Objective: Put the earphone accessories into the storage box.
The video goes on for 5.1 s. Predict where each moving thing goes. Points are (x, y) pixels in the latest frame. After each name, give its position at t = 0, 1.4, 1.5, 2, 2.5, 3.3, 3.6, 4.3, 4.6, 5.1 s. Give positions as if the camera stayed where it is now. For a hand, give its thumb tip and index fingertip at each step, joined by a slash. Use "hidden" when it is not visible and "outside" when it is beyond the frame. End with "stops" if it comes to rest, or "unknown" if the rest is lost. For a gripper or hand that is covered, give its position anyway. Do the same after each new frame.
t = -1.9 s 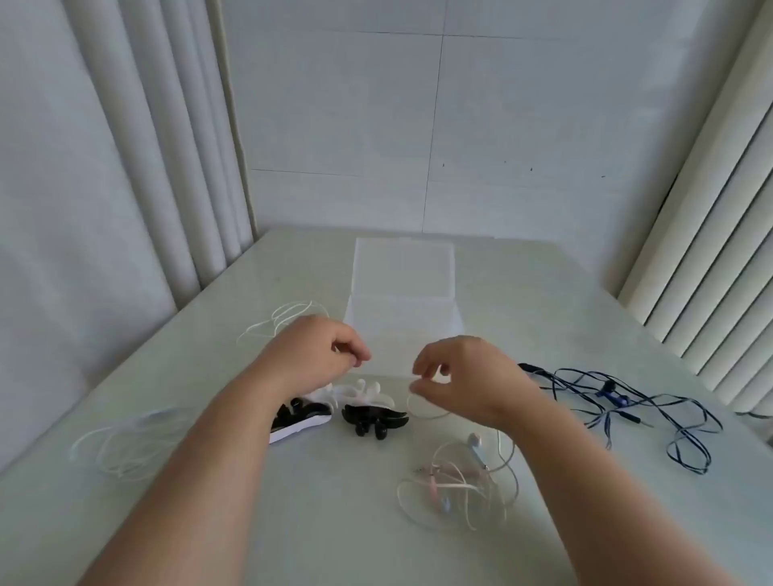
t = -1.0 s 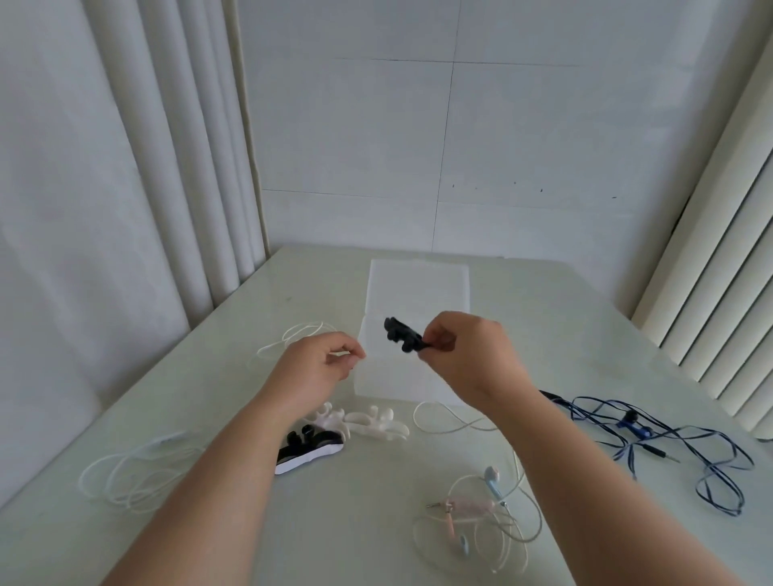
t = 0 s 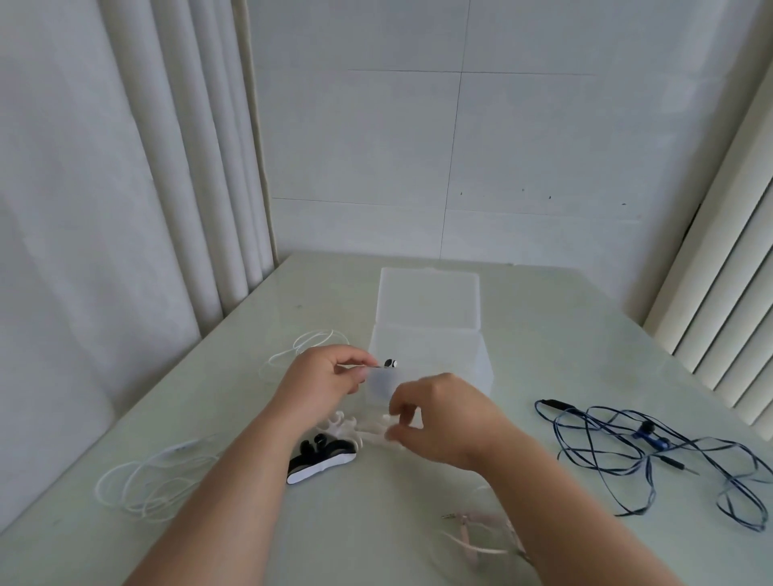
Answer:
white cable clip: (380, 433) (380, 355) stops
pale pink cable clip: (341, 428) (341, 428) (341, 428) (341, 428) (346, 435) (394, 360) stops
black cable clip with white base: (321, 458) (321, 458) (321, 458) (321, 458) (321, 458) (321, 458) (321, 458) (382, 347) (402, 355) (433, 369)
left hand: (368, 369)/(379, 363) (349, 360)/(377, 357) (349, 363)/(379, 356) (347, 369)/(377, 353) (350, 371)/(378, 354) (348, 365)/(378, 354) (346, 369)/(378, 355) (346, 369)/(375, 358) (340, 375)/(377, 356) (347, 377)/(379, 355)
right hand: (389, 424)/(387, 408) (393, 352)/(388, 358) (383, 380)/(377, 390) (347, 456)/(346, 425) (387, 432)/(376, 432) (414, 348)/(403, 356) (383, 391)/(370, 391) (409, 361)/(412, 360) (438, 346)/(430, 345) (454, 355)/(443, 359)

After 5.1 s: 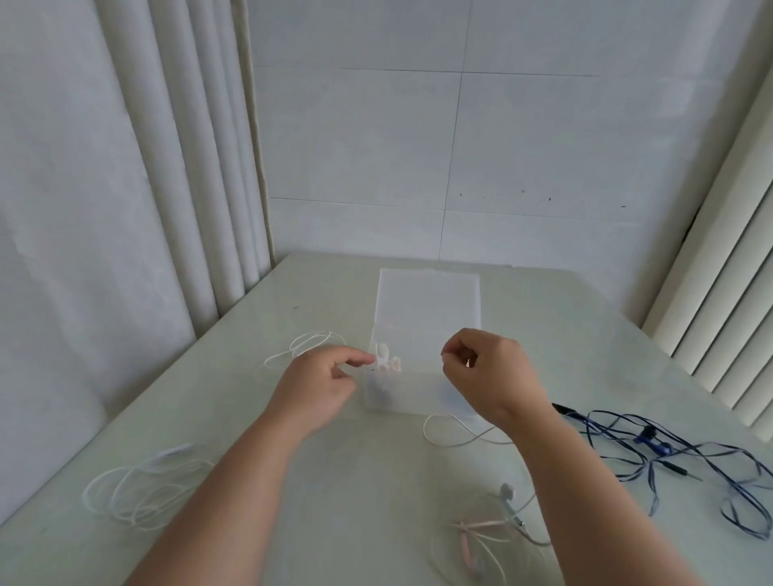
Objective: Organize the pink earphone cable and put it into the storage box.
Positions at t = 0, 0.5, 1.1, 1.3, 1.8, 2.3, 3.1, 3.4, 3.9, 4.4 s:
black cable clip with white base: (437, 374) (462, 385) stops
pink earphones with blue earbuds: (486, 522) (486, 522) (499, 483) (488, 456) (485, 454) (471, 445) (467, 441) (469, 399) (493, 407) (491, 406)
left hand: (345, 380)/(377, 358) (437, 425)/(440, 415) (419, 386)/(416, 397) (355, 328)/(366, 344) (339, 327)/(340, 348) (267, 323)/(287, 340) (262, 323)/(284, 342) (234, 323)/(257, 338) (284, 334)/(283, 311) (380, 337)/(369, 359)
right hand: (453, 358)/(443, 363) (486, 433)/(473, 422) (460, 367)/(464, 380) (472, 346)/(504, 362) (460, 344)/(468, 358) (466, 407)/(463, 427) (443, 445)/(452, 442) (465, 389)/(471, 401) (449, 357)/(447, 370) (440, 368)/(442, 375)

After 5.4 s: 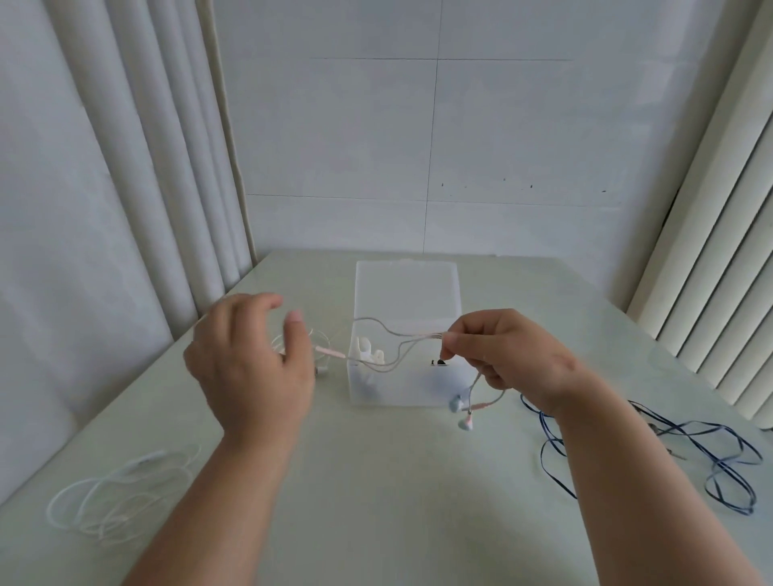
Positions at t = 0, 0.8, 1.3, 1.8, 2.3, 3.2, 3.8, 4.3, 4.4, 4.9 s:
pink earphones with blue earbuds: (405, 350) (397, 312) (378, 303) (377, 331) (370, 333) (379, 335) (381, 357) (392, 346) (391, 341) (383, 316)
left hand: (292, 310)/(278, 299) (357, 310)/(354, 331) (345, 245)/(336, 287) (315, 280)/(316, 288) (283, 267)/(310, 263) (275, 271)/(309, 281) (294, 265)/(311, 317) (306, 272)/(330, 344) (317, 283)/(317, 342) (287, 278)/(300, 285)
right hand: (442, 338)/(443, 362) (455, 307)/(449, 331) (453, 336)/(449, 365) (424, 390)/(399, 371) (404, 361)/(405, 378) (423, 372)/(430, 387) (450, 341)/(448, 363) (468, 336)/(471, 357) (470, 335)/(478, 355) (457, 325)/(474, 343)

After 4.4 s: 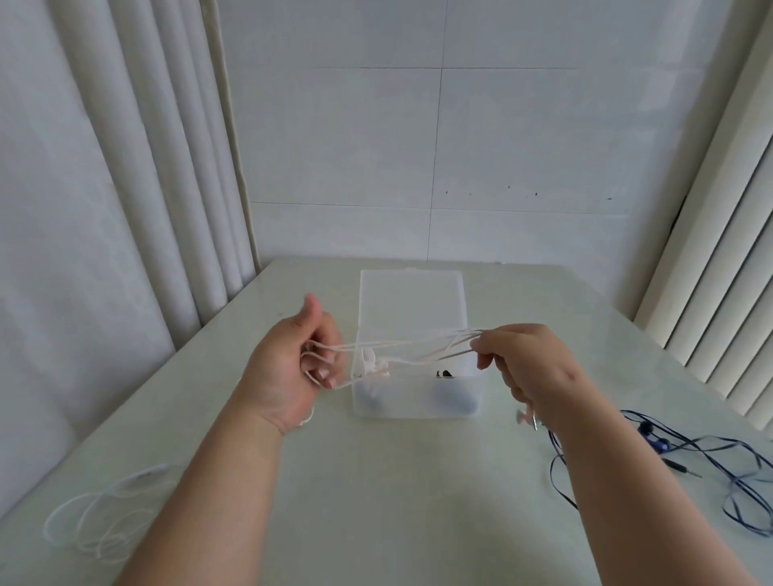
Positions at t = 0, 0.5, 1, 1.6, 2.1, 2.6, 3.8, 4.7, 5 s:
pink earphones with blue earbuds: (396, 354) (388, 328) (370, 326) (375, 372) (405, 388) (417, 389) (420, 348) (423, 352) (430, 347)
left hand: (321, 295)/(321, 355) (291, 290)/(304, 296) (248, 276)/(280, 254) (290, 304)/(304, 331) (379, 323)/(364, 357) (400, 341)/(382, 375) (379, 318)/(386, 328) (389, 336)/(400, 342) (449, 397)/(415, 290)
right hand: (477, 347)/(485, 368) (463, 337)/(482, 356) (441, 346)/(435, 374) (429, 347)/(431, 384) (441, 331)/(432, 342) (419, 343)/(419, 356) (460, 335)/(459, 339) (463, 306)/(451, 348) (468, 302)/(455, 341)

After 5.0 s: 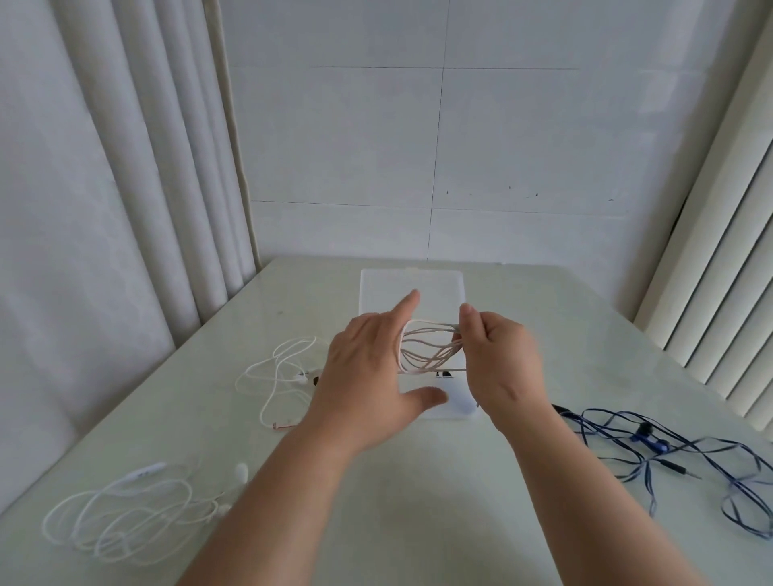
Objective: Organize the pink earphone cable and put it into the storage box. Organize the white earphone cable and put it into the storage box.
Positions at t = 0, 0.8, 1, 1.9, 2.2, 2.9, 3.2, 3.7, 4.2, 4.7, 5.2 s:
pink earphones with blue earbuds: (430, 347) (429, 355) (425, 360) (429, 387) (428, 347) (415, 390) (408, 389) (412, 383) stops
white earphones: (128, 512) (128, 512) (128, 512) (128, 512) (128, 512) (128, 512) (128, 512) (128, 512) (128, 512) (128, 512) (158, 504)
translucent plastic storage box: (414, 346) (398, 365) (382, 383) (425, 369) stops
left hand: (449, 397)/(416, 289) (419, 356)/(400, 356) (414, 357)/(394, 364) (422, 413)/(386, 404) (419, 348)/(405, 349) (392, 365)/(404, 367) (385, 375)/(397, 375) (379, 337)/(383, 335) (264, 380)/(268, 378) (149, 478)/(163, 450) (193, 448)/(188, 453)
right hand: (469, 302)/(455, 341) (446, 317)/(439, 344) (443, 325)/(439, 350) (434, 355)/(431, 372) (444, 320)/(433, 332) (436, 374)/(421, 378) (437, 378)/(423, 391) (438, 370)/(422, 381) (335, 391)/(317, 383) (166, 509)/(196, 466) (225, 454)/(229, 453)

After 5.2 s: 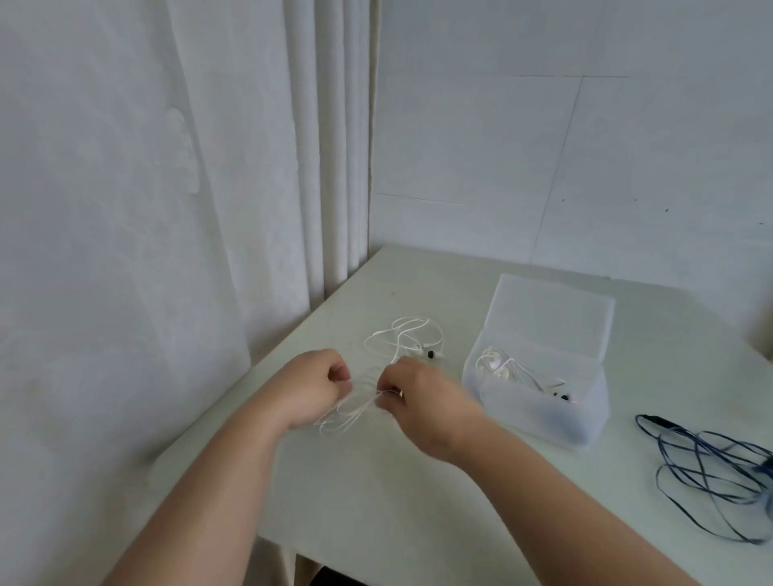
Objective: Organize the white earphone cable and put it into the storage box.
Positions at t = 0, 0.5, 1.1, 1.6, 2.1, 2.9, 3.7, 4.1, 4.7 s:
white earphones: (354, 405) (524, 321) (551, 350) (544, 365) (539, 363) (566, 357) (558, 367) (553, 366) (541, 367)
left hand: (348, 381)/(347, 384) (481, 294)/(492, 295) (496, 314)/(510, 319) (501, 327)/(512, 334) (495, 302)/(507, 309) (528, 342)/(529, 335) (538, 339)/(534, 371) (538, 355)/(533, 361) (524, 331)/(530, 337)
right hand: (378, 389)/(377, 390) (549, 322)/(546, 323) (560, 381)/(549, 367) (543, 380)/(533, 374) (548, 387)/(550, 392) (621, 314)/(613, 324) (603, 314)/(595, 325) (588, 336)/(578, 323) (518, 376)/(519, 384)

